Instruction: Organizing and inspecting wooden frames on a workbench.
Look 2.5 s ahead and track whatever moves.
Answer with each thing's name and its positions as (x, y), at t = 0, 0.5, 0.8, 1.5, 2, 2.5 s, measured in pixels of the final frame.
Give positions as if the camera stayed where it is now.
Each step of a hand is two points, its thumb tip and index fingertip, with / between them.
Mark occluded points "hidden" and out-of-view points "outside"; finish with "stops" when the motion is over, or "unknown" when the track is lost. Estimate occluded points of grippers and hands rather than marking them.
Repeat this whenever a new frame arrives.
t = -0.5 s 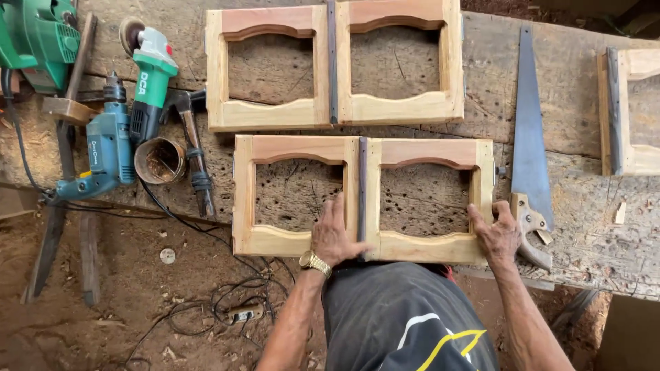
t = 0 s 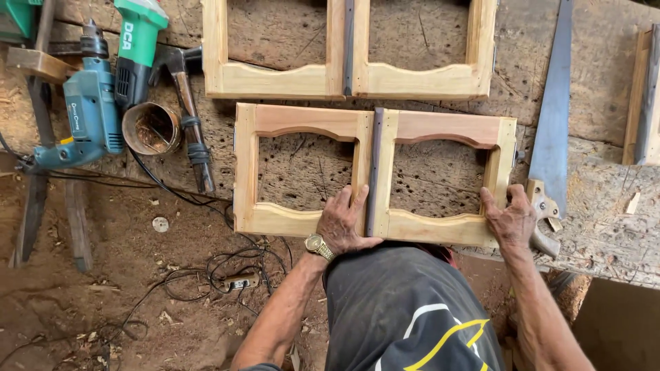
left hand: (379, 245)/(363, 187) (393, 179)/(353, 145) (396, 179)/(361, 138) (384, 151)/(377, 116) (386, 148)/(378, 116) (409, 201)/(371, 160)
right hand: (483, 191)/(506, 197) (479, 179)/(508, 167) (486, 181)/(514, 168) (477, 183)/(504, 173) (482, 176)/(505, 176) (505, 176)/(532, 168)

